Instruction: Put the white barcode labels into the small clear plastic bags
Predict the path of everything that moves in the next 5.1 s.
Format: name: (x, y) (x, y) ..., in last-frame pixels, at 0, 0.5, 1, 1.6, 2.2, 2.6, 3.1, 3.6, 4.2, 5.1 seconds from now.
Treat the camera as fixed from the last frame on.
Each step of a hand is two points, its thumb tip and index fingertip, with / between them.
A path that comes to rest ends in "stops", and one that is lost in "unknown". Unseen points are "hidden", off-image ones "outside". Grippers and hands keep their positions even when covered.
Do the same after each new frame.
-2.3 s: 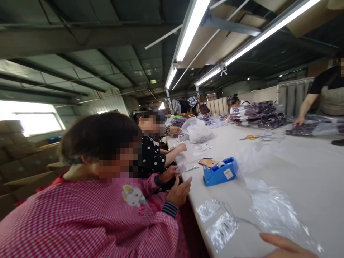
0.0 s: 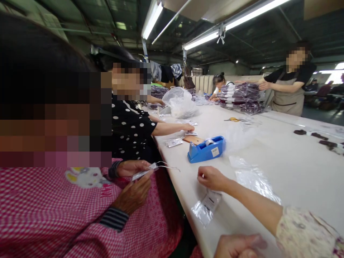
white barcode label with string: (210, 201) (241, 172) (273, 247) (283, 240) (294, 256) (277, 246) (270, 249) (270, 249) (274, 245) (268, 246)
small clear plastic bag: (251, 240) (242, 234) outside (259, 251) outside (264, 253) outside outside outside outside
right hand: (197, 176)/(199, 176) (233, 150)/(226, 141) (287, 175)/(279, 175) outside/(329, 196) outside/(294, 237) (295, 250)/outside (297, 257)/outside outside/(286, 254) (292, 250)/(284, 244) (291, 252)/(275, 248)

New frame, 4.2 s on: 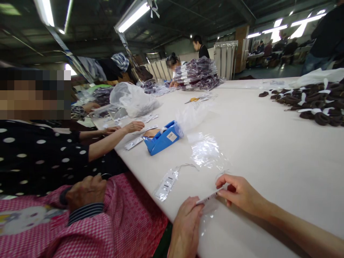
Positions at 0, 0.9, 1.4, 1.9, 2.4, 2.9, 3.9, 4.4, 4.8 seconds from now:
white barcode label with string: (210, 196) (207, 198) (207, 194) (225, 194) (217, 197) (219, 200) (219, 209) (209, 226) (176, 248)
small clear plastic bag: (207, 218) (206, 213) (203, 210) (199, 228) (189, 227) (198, 223) (216, 214) (207, 229) (172, 253)
left hand: (202, 212)/(208, 206) (201, 216)/(207, 206) (200, 210)/(208, 205) (202, 215)/(210, 215) (204, 211)/(212, 211) (212, 213)/(216, 207) (221, 208)/(224, 206) (218, 209)/(222, 210) (203, 219)/(204, 219)
right hand: (220, 194)/(217, 192) (222, 195)/(213, 197) (223, 189)/(223, 196) (245, 180)/(238, 180) (241, 185)/(236, 187) (241, 191)/(236, 196) (234, 193)/(236, 197) (228, 204)/(228, 214) (211, 220)/(214, 224)

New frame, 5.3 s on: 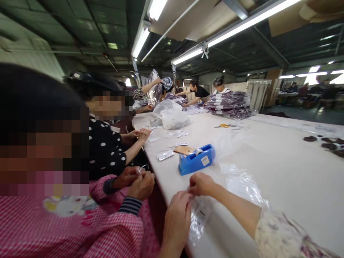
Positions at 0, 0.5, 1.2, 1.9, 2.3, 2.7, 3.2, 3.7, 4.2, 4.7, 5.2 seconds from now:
white barcode label with string: (192, 206) (193, 197) (218, 199) (218, 199) (218, 199) hidden hidden hidden hidden hidden hidden
small clear plastic bag: (192, 208) (193, 198) (223, 201) (223, 201) (223, 201) hidden hidden hidden hidden hidden hidden
small clear plastic bag: hidden (242, 190) (254, 198) (256, 216) (260, 225) (267, 235) (268, 236) (263, 238) (269, 256) (270, 249) (271, 251)
left hand: (189, 202)/(194, 202) (192, 198)/(194, 197) (266, 216)/(258, 203) (252, 214)/(249, 213) (257, 220)/(261, 224) (274, 240)/(269, 233) (269, 236)/(265, 245) (275, 247)/(271, 246) (260, 229)/(268, 247) (259, 227)/(263, 227) (263, 232)/(265, 246)
right hand: (185, 190)/(189, 189) (255, 198)/(249, 190) (271, 205)/(266, 208) (271, 224)/(261, 216) (268, 234)/(260, 225) (268, 228)/(268, 240) (278, 210)/(260, 217) (276, 233)/(275, 242) (277, 230)/(266, 223) (268, 224)/(269, 235) (272, 229)/(274, 242)

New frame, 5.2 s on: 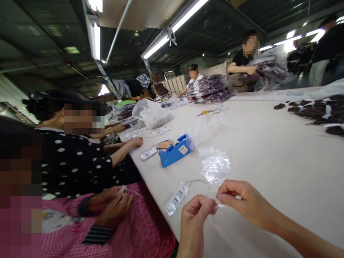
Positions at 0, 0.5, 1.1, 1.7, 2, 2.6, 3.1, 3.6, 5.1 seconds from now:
small clear plastic bag: (217, 212) (214, 213) (219, 211) (217, 218) (219, 225) (201, 227) (200, 223) (197, 223) (196, 222)
white barcode label with string: hidden hidden hidden hidden hidden (184, 191) (191, 188) (189, 186) (185, 182)
left hand: (212, 200)/(214, 210) (213, 201)/(215, 205) (216, 204)/(223, 206) (236, 254)/(218, 200) (224, 233)/(231, 232) (198, 222)/(204, 222) (197, 219)/(204, 216) (196, 215)/(205, 216) (198, 215)/(205, 216)
right hand: (219, 196)/(222, 205) (224, 186)/(220, 192) (223, 221)/(222, 220) (221, 215)/(217, 229) (221, 225)/(223, 237) (187, 183)/(180, 187) (194, 185)/(186, 177) (195, 185)/(189, 177) (194, 179)/(188, 174)

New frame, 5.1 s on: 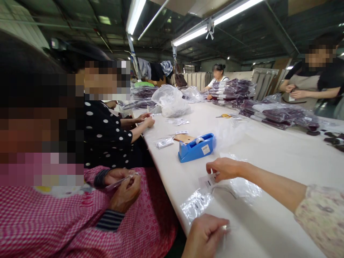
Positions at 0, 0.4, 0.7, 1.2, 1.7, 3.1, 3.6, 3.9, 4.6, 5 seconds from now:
small clear plastic bag: (225, 235) outside (253, 249) (256, 250) (264, 252) (255, 256) (254, 250) (252, 249) (255, 245) (254, 246)
white barcode label with string: (207, 182) (244, 232) (253, 239) (263, 244) (259, 243) (251, 242) (249, 234) (249, 237) (256, 233) (254, 233)
left hand: (230, 228)/(234, 231) (234, 253)/(241, 256) (251, 257)/outside (248, 251)/(253, 251) (247, 252)/(253, 247) (244, 252)/(254, 257) (244, 250)/(252, 250) (243, 248)/(251, 250) (243, 247)/(250, 246) (239, 246)/(247, 242)
right hand: (218, 182)/(210, 175) (257, 228)/(251, 226) (266, 244)/(257, 239) (323, 248)/(303, 242) (293, 247)/(275, 210) (273, 245)/(274, 256) (275, 245)/(271, 250) (273, 244)/(271, 252) (274, 234)/(269, 237) (275, 232)/(269, 230)

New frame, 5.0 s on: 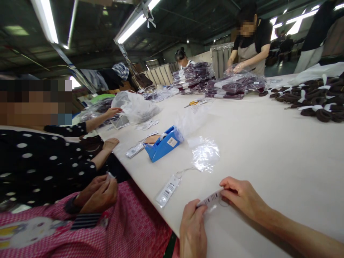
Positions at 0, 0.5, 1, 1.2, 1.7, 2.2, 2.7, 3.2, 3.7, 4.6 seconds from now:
small clear plastic bag: (212, 209) (208, 209) (205, 209) (195, 216) (173, 234) (179, 230) (182, 222) (182, 227) (192, 228) (193, 230)
white barcode label with string: (211, 199) (210, 199) (205, 198) (201, 202) (190, 187) (193, 179) (191, 193) (192, 201) (192, 220) (192, 223)
left hand: (200, 214)/(207, 208) (198, 213)/(206, 210) (195, 212)/(205, 213) (189, 214)/(199, 220) (173, 228)/(179, 228) (170, 228)/(185, 221) (171, 227)/(185, 219) (174, 223)/(186, 221) (185, 222)/(191, 225) (188, 218)/(194, 214)
right hand: (223, 192)/(220, 192) (222, 193)/(222, 200) (219, 189)/(219, 194) (212, 182)/(207, 183) (194, 181)/(197, 183) (196, 175)/(199, 178) (193, 189)/(196, 192) (197, 195)/(200, 201) (197, 207)/(193, 206) (195, 202)/(200, 208)

